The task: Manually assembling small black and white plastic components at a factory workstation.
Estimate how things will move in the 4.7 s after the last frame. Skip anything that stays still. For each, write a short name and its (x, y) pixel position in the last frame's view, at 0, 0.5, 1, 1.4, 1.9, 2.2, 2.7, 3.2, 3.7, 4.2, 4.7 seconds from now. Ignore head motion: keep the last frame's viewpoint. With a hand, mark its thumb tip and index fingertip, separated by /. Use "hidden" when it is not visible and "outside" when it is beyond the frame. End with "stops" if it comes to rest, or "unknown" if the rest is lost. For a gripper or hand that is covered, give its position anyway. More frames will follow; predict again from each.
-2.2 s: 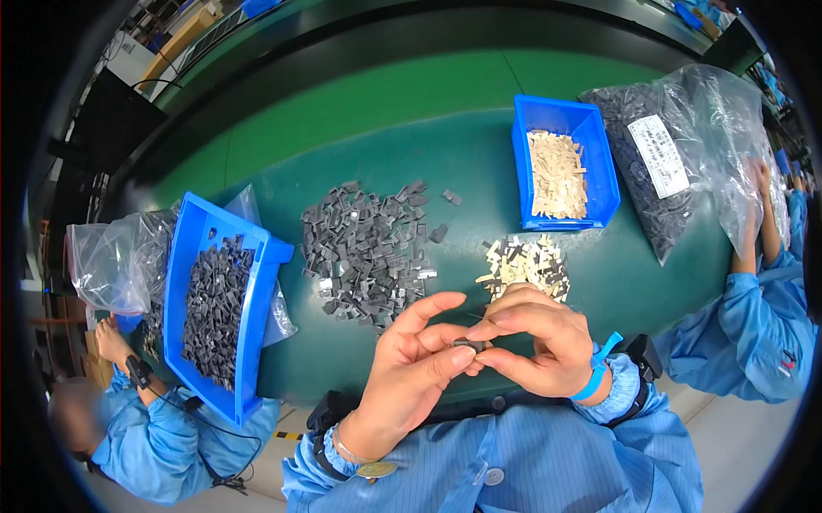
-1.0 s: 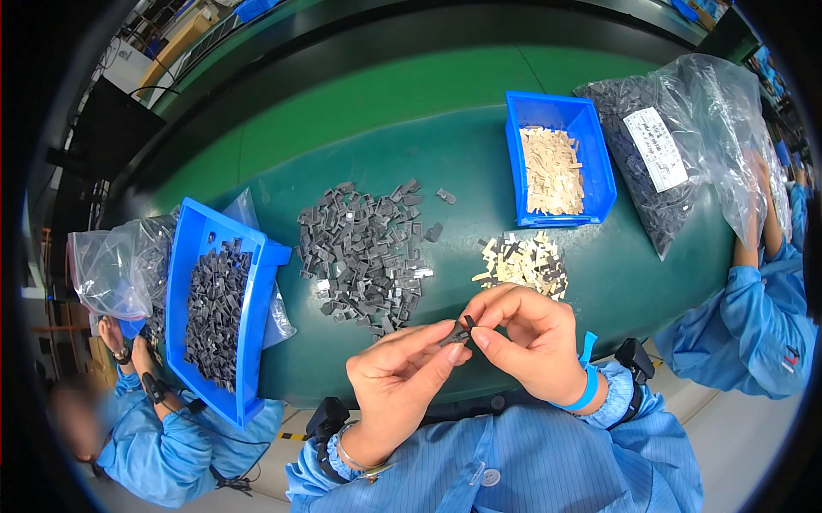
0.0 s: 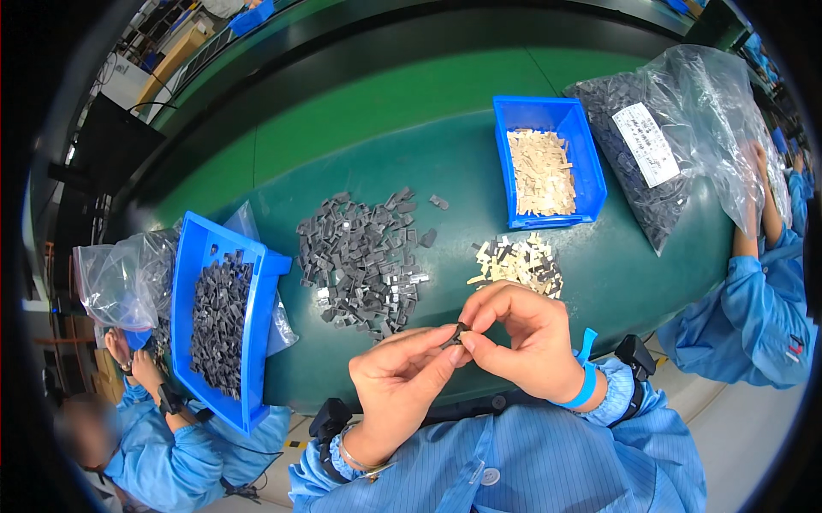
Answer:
small black plastic cover: (455, 337) (466, 324) (476, 312) (484, 303) (437, 333) (445, 328) (457, 321) (183, 322) hidden hidden hidden
black adhesive strip with cream backing: hidden hidden hidden hidden hidden hidden hidden hidden hidden (478, 290) (473, 315)
left hand: (455, 354)/(453, 325) (430, 337)/(427, 311) (427, 348)/(418, 322) (470, 313)/(476, 290) (436, 345)/(441, 309) (443, 342)/(444, 299) (435, 327)/(456, 309) (187, 336)/(174, 319) (366, 312)/(360, 282) (464, 302)/(470, 280) (470, 320)/(480, 316)
right hand: (465, 341)/(476, 329) (448, 335)/(460, 327) (424, 353)/(422, 338) (491, 299)/(488, 289) (455, 328)/(447, 299) (440, 336)/(435, 318) (456, 331)/(461, 295) (530, 260)/(534, 250) (498, 279)/(497, 264) (490, 293)/(494, 278) (485, 316)/(485, 304)

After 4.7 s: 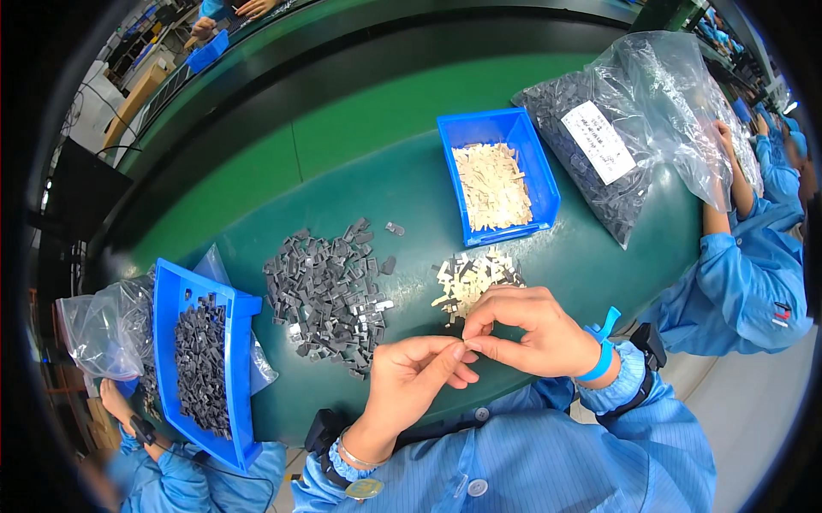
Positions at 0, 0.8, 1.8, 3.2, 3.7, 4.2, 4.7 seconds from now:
black adhesive strip with cream backing: (464, 344) (438, 337) (442, 343) (443, 337) (448, 337) hidden hidden
left hand: (461, 349)/(470, 342) (431, 350)/(443, 339) (433, 348)/(436, 332) (441, 346)/(442, 331) (444, 346)/(444, 331) (372, 359)/(376, 344) (408, 369)/(416, 372)
right hand: (476, 344)/(475, 332) (487, 316)/(482, 308) (455, 342)/(449, 339) (455, 340)/(441, 333) (459, 341)/(444, 331) (520, 254)/(512, 249) (504, 232)/(507, 225)

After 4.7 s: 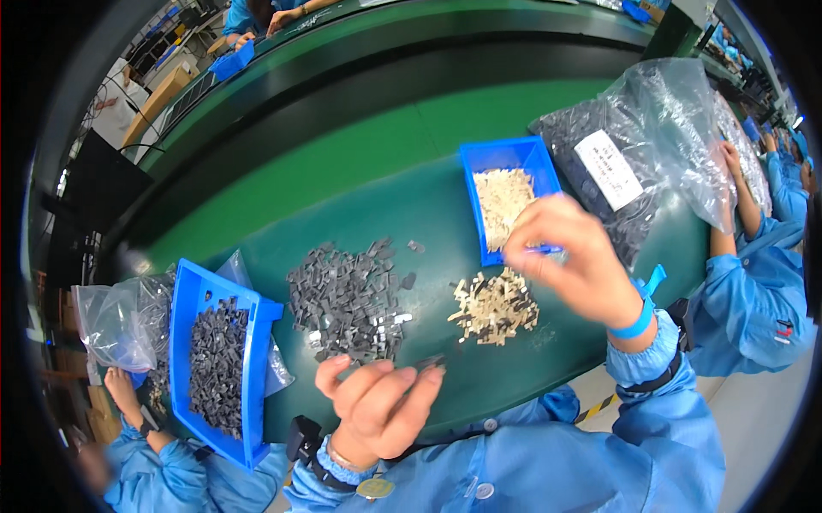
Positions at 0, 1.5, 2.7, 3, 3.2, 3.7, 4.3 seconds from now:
small black plastic cover: hidden (399, 320) (464, 354) (466, 355) (467, 356) (468, 360) (468, 365)
left hand: (425, 377)/(434, 379) (423, 312)/(417, 295) (463, 372)/(458, 342) (464, 374)/(462, 344) (464, 375)/(462, 344) (466, 374)/(465, 347) (471, 377)/(469, 349)
right hand: (520, 253)/(523, 247) (483, 332)/(493, 301) (489, 357)/(489, 349) (484, 357)/(487, 351) (483, 359)/(486, 354) (479, 362)/(487, 357) (480, 363)/(493, 355)

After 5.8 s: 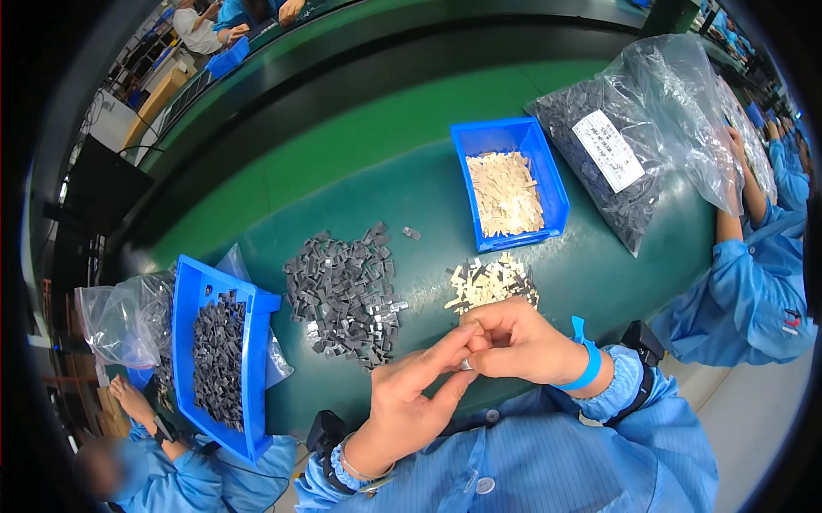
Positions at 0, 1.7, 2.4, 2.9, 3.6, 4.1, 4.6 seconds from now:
left hand: (468, 371)/(469, 325) (349, 363)/(347, 342) (456, 348)/(435, 294) (454, 344)/(431, 287) (437, 340)/(424, 289) (433, 339)/(428, 293) (428, 333)/(429, 299)
right hand: (464, 368)/(464, 362) (476, 295)/(473, 288) (476, 305)/(470, 288) (480, 308)/(474, 292) (475, 306)/(469, 300) (472, 356)/(460, 332) (505, 405)/(493, 391)

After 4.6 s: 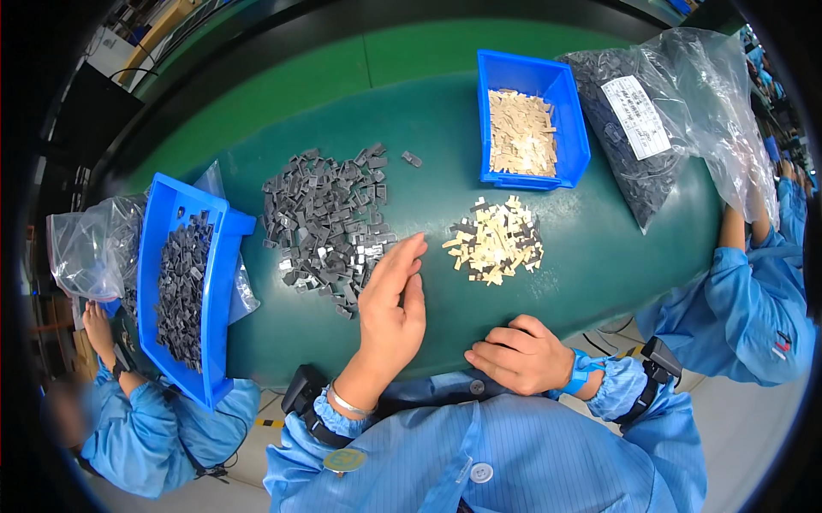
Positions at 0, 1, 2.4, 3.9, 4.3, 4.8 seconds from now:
black adhesive strip with cream backing: hidden (479, 295) (461, 290) (449, 299) stops
left hand: (413, 275)/(419, 236) (468, 301)/(478, 285) (456, 304)/(466, 297) (444, 299)/(444, 284) (441, 308)/(439, 289) (450, 306)/(448, 287)
right hand: (488, 369)/(477, 352) (493, 304)/(491, 273) (498, 291)/(495, 282) (461, 300)/(450, 294) stops

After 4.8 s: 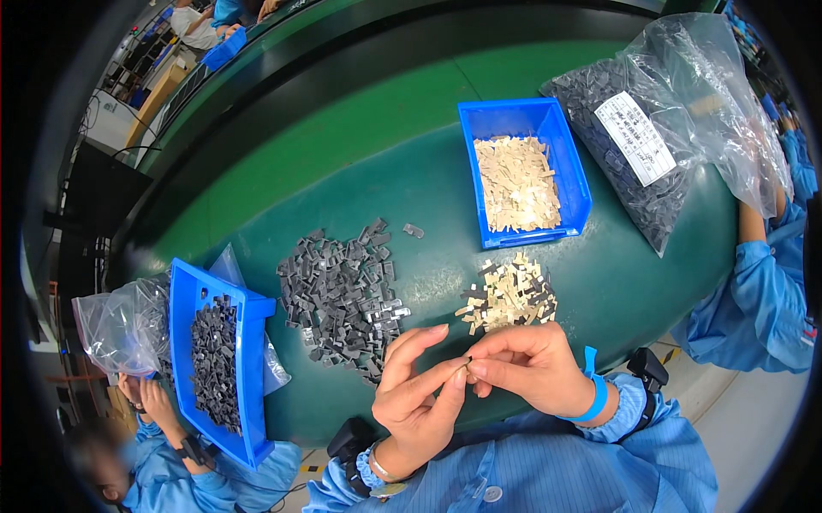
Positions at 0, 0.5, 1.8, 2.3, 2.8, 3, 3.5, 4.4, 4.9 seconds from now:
black adhesive strip with cream backing: (467, 364) (471, 363) (476, 389) hidden hidden hidden (492, 363) (466, 362) (467, 362)
small black plastic cover: hidden hidden hidden hidden hidden (461, 370) (466, 392) (458, 372) (460, 373)
left hand: (465, 373)/(461, 356) (466, 369)/(461, 353) (456, 400)/(463, 404) (412, 244)/(416, 218) (443, 332)/(432, 271) (451, 403)/(457, 354) (454, 403)/(457, 371) (455, 388)/(452, 364) (457, 391)/(454, 364)
right hand: (478, 369)/(464, 357) (481, 364)/(473, 356) (487, 386)/(486, 373) (516, 307)/(521, 300) (489, 369)/(505, 338) (461, 417)/(461, 409) (480, 394)/(481, 369) (473, 378)/(475, 373) (471, 378)/(481, 373)

